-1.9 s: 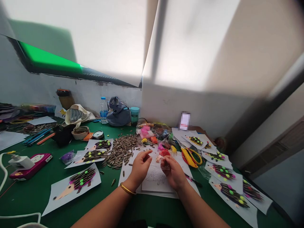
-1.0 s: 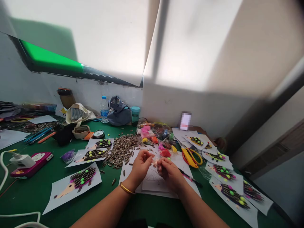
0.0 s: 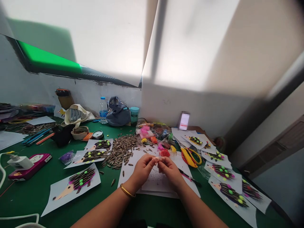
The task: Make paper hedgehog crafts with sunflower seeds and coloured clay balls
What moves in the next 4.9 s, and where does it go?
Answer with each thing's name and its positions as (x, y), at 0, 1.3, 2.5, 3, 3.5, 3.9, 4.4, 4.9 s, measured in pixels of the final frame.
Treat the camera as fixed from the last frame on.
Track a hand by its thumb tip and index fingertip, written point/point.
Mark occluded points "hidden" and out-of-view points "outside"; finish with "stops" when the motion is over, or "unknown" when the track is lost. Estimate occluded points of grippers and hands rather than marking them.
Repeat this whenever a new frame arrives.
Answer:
peach clay lump: (156, 160) (148, 154) hidden hidden (146, 154) (145, 157) stops
left hand: (156, 159)/(159, 162) (147, 151)/(149, 154) (154, 158)/(153, 151) unknown
right hand: (159, 162)/(159, 164) (160, 159)/(160, 162) (167, 158)/(168, 147) (153, 178)/(151, 152) (208, 170)/(201, 159) (186, 146)/(187, 146) (202, 156)/(200, 156) (195, 153)/(194, 153)

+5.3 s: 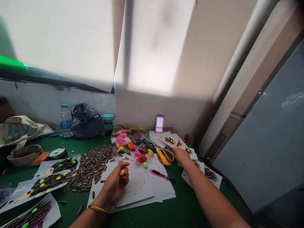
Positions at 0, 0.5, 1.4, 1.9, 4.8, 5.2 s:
left hand: (123, 161)/(128, 164) (123, 161)/(128, 164) (129, 167)/(130, 163) (133, 168)/(132, 163) (128, 163)/(139, 156) (127, 163)/(142, 159)
right hand: (174, 155)/(173, 153) (172, 148)/(171, 145) (178, 149)/(176, 148) (183, 154)/(184, 155) (121, 189)/(122, 162) (123, 190)/(125, 164)

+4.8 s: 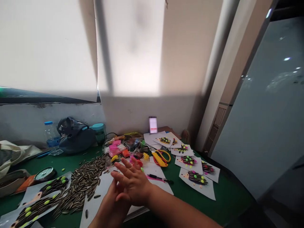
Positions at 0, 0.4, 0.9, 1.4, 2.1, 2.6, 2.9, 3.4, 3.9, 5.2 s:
peach clay lump: hidden hidden hidden (126, 183) (126, 183) (125, 182) (124, 182) (126, 182) (121, 183) (116, 182)
left hand: (118, 174)/(130, 165) (117, 174)/(133, 168) (125, 183)/(125, 171) (127, 182)/(129, 175) (127, 184)/(127, 182) (128, 185)/(124, 178) (127, 182)/(128, 180) (128, 186)/(127, 179) (124, 181)/(125, 183) (120, 180)/(117, 176)
right hand: (112, 205)/(111, 175) (114, 205)/(114, 177) (128, 186)/(124, 184) (128, 185)/(125, 182) (128, 186)/(126, 181) (128, 183)/(126, 181) (129, 183)/(127, 180) (127, 183)/(125, 183) (126, 189)/(124, 177) (122, 181)/(119, 180)

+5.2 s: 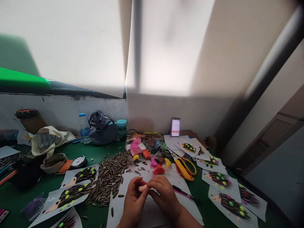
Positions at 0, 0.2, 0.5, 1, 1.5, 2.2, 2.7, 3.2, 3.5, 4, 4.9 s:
peach clay lump: (143, 188) (145, 186) (149, 188) (149, 193) (153, 202) (159, 212) (157, 208) (158, 206) (158, 205) (159, 203) (155, 217)
left hand: (147, 186)/(143, 180) (149, 188)/(149, 180) (150, 188)/(151, 186) (150, 192)/(150, 191) (153, 203)/(154, 199) (161, 215)/(161, 210) (156, 208)/(156, 203) (156, 210)/(158, 211) (158, 209)/(156, 210) (156, 204)/(159, 198) (154, 206)/(154, 194)
right hand: (149, 189)/(147, 187) (153, 188)/(150, 187) (152, 190)/(148, 186) (154, 193)/(150, 193) (156, 201)/(154, 195) (161, 206)/(160, 203) (160, 208)/(157, 201) (162, 208)/(159, 208) (161, 208)/(158, 209) (163, 202)/(158, 197) (157, 219)/(152, 212)

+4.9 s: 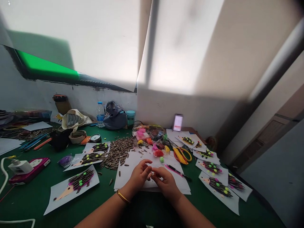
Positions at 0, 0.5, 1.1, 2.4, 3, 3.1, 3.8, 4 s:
peach clay lump: (152, 174) hidden hidden hidden hidden hidden (133, 159) (133, 159)
small peach clay piece: hidden (161, 165) (161, 167) (146, 165) (145, 165) (145, 165) (149, 167) (149, 168)
left hand: (151, 167)/(152, 163) (155, 171)/(154, 168) (136, 157)/(136, 158) (146, 165)/(146, 164) (146, 165)/(146, 166) (146, 165)/(145, 167) (150, 170)/(149, 171) (149, 168)/(148, 172)
right hand: (152, 176)/(149, 172) (161, 167)/(159, 165) (161, 166)/(159, 171) (159, 168)/(156, 159) (159, 169)/(155, 164) (159, 170)/(154, 165) (155, 173)/(151, 167) (156, 172)/(151, 168)

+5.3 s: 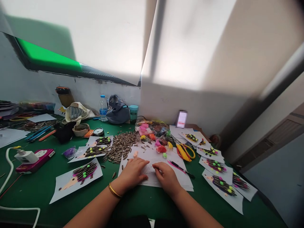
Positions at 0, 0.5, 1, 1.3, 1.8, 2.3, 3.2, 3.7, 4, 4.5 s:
left hand: (146, 177)/(150, 163) (145, 175)/(147, 167) (148, 168)/(149, 168) (146, 168)/(147, 168) (149, 171)/(148, 171) (146, 178)/(150, 172) (148, 177)/(153, 174) (147, 178)/(150, 172) stops

